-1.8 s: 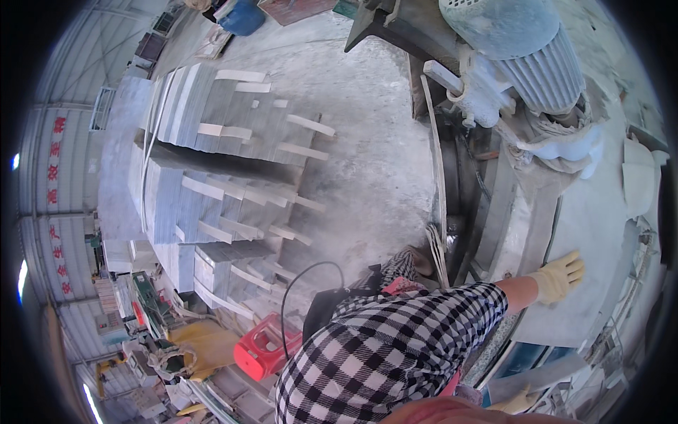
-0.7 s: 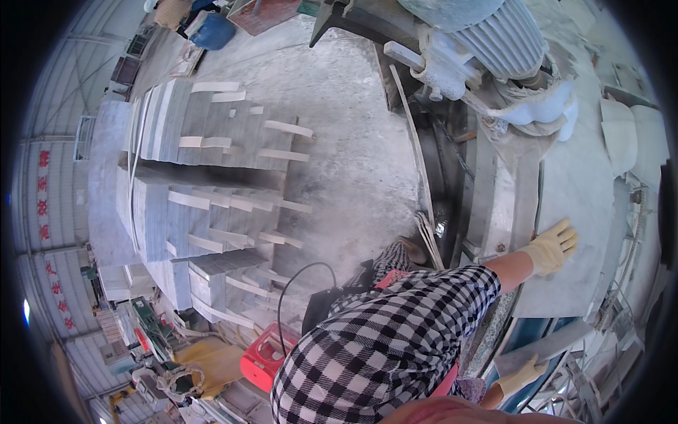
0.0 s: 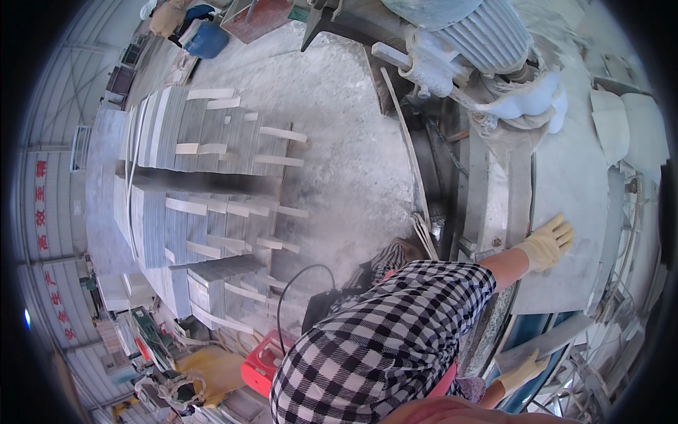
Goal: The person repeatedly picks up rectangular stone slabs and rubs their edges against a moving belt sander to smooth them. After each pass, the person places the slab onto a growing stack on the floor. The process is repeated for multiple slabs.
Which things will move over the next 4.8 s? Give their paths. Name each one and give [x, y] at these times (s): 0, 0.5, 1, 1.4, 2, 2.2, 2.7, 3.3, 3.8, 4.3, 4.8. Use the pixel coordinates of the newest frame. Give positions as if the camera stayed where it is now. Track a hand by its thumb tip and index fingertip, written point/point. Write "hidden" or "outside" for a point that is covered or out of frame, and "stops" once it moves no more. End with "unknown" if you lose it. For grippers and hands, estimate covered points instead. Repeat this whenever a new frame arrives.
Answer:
bundle of grey stone slabs: [543, 342] [553, 332] [567, 324] [540, 342] [549, 348] [558, 348] [548, 342] [544, 351] stops
left hand: [556, 263]/[569, 240] [551, 250]/[568, 230] [551, 304]/[576, 281] [542, 325]/[574, 295] [569, 332]/[573, 325] [562, 342]/[563, 337] [561, 312]/[584, 279] [548, 325]/[588, 279] [573, 334]/[591, 304] [561, 323]/[568, 311] [564, 292]/[593, 246]
right hand: [537, 350]/[548, 353] [539, 338]/[547, 340] [540, 337]/[547, 335] [533, 349]/[542, 354] [551, 353]/[554, 352] [557, 352]/[558, 352] [541, 345]/[551, 356] [535, 357]/[548, 367] [542, 357]/[548, 366] [540, 360]/[547, 367] [538, 366]/[542, 376]

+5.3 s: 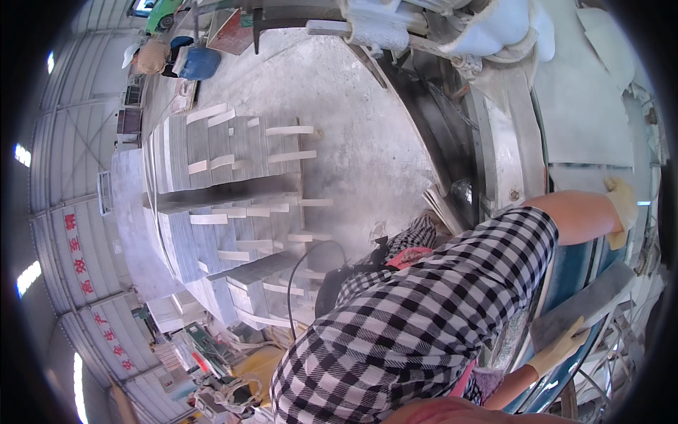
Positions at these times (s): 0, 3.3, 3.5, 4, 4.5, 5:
bundle of grey stone slabs: [583, 306] [581, 321] [582, 325] [584, 323] [589, 325] [582, 338]
rectangular grey stone slab: [586, 180] [591, 172] [597, 167] [592, 277] [588, 317] hidden
left hand: [611, 235]/[622, 212] [608, 179]/[606, 164] [607, 176]/[607, 163] [610, 268]/[606, 265] [583, 316]/[584, 314] [526, 235]/[536, 230]
right hand: [582, 318]/[588, 327] [575, 338]/[578, 348] [572, 342]/[575, 348] [573, 332]/[579, 338] [569, 334]/[579, 341] [602, 326]/[604, 332]

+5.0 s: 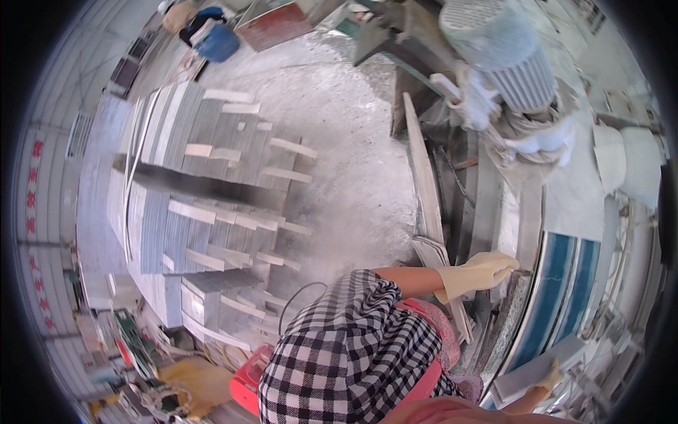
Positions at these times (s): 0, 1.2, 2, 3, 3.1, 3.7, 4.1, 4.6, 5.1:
bundle of grey stone slabs: [538, 369] [521, 368] [519, 375] [520, 377] [519, 377] [521, 371] [383, 410] [248, 364] [210, 350]
left hand: [510, 271]/[517, 268] [557, 337]/[561, 321] [546, 349]/[555, 331] [527, 340]/[547, 336] [527, 341]/[547, 336] [530, 327]/[546, 328] [415, 399]/[421, 396] [279, 396]/[289, 390] [221, 379]/[229, 376]
right hand: [558, 357]/[559, 364] [497, 400]/[517, 407] [485, 403]/[499, 398] [479, 404]/[485, 400] [480, 404]/[485, 400] [491, 400]/[494, 408] [346, 421]/[351, 415] [218, 344]/[225, 338] [192, 322]/[200, 315]

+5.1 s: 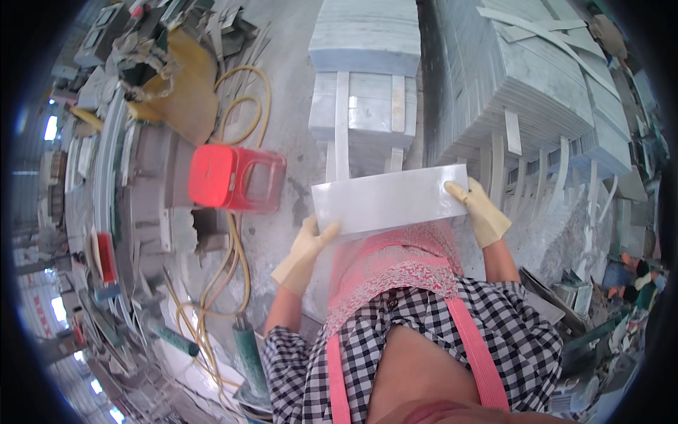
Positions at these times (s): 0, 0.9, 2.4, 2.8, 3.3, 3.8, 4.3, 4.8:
bundle of grey stone slabs: [390, 199] [365, 41] [408, 64] [419, 70] [428, 75] [415, 81] [430, 83] [430, 83]
left hand: [338, 224]/[332, 214] [320, 63]/[313, 48] [349, 69]/[340, 56] [350, 51]/[349, 63] [353, 63]/[352, 70] [345, 64]/[353, 70] [365, 54]/[372, 60] [361, 53]/[371, 66]
right hand: [447, 186]/[444, 181] [404, 57]/[416, 44] [463, 58]/[457, 72] [471, 63]/[458, 70] [474, 87]/[472, 83] [478, 80]/[471, 82] [462, 270]/[466, 271] [433, 317]/[431, 318]

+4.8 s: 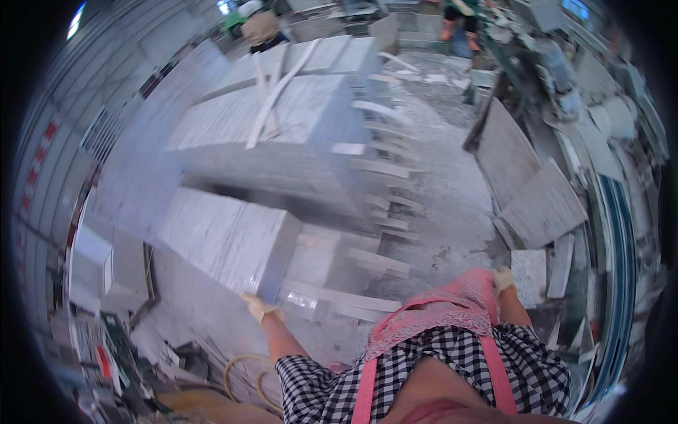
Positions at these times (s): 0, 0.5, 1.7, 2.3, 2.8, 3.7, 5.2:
left hand: [242, 292]/[256, 287] [327, 343]/[335, 346] [413, 227]/[412, 231] [431, 220]/[426, 224] [483, 228]/[479, 234] [607, 175]/[603, 171] [601, 189]/[600, 186]
right hand: [489, 270]/[492, 271] [505, 278]/[507, 279] [536, 269]/[537, 271] [542, 272]/[543, 270] [569, 321]/[563, 324] [638, 275]/[631, 279] [625, 197]/[626, 201]

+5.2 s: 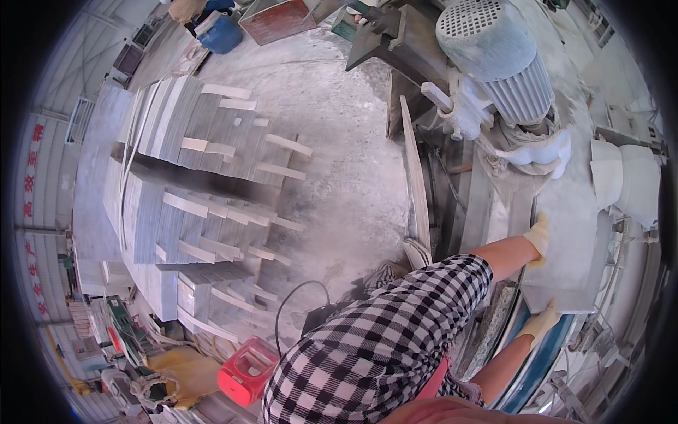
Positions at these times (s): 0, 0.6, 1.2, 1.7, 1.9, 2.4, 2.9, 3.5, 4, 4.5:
grey stone slabs held together: [558, 299] [548, 332] [563, 322] [565, 329] [559, 335] [562, 331] [562, 324] [561, 331] stops
rectangular grey stone slab: [561, 270] [561, 270] [561, 270] [563, 279] [564, 280] [559, 322] hidden hidden hidden hidden
rectangular grey stone slab: hidden hidden [560, 233] [560, 233] [560, 233] [560, 233] [554, 233] [549, 316] hidden hidden
left hand: [531, 253]/[536, 245] [533, 253]/[534, 247] [547, 289]/[569, 264] [544, 283]/[568, 266] [559, 285]/[570, 275] [565, 309]/[562, 311] [556, 250]/[570, 233] [563, 310]/[558, 312] [560, 222]/[569, 203] [580, 224]/[576, 221]
right hand: [555, 298]/[560, 298] [540, 344]/[550, 343] [536, 339]/[548, 336] [536, 343]/[549, 340] [537, 344]/[548, 342] [546, 331]/[552, 329] [538, 334]/[549, 336] [542, 330]/[549, 337] [537, 338]/[547, 341] [537, 338]/[546, 342]

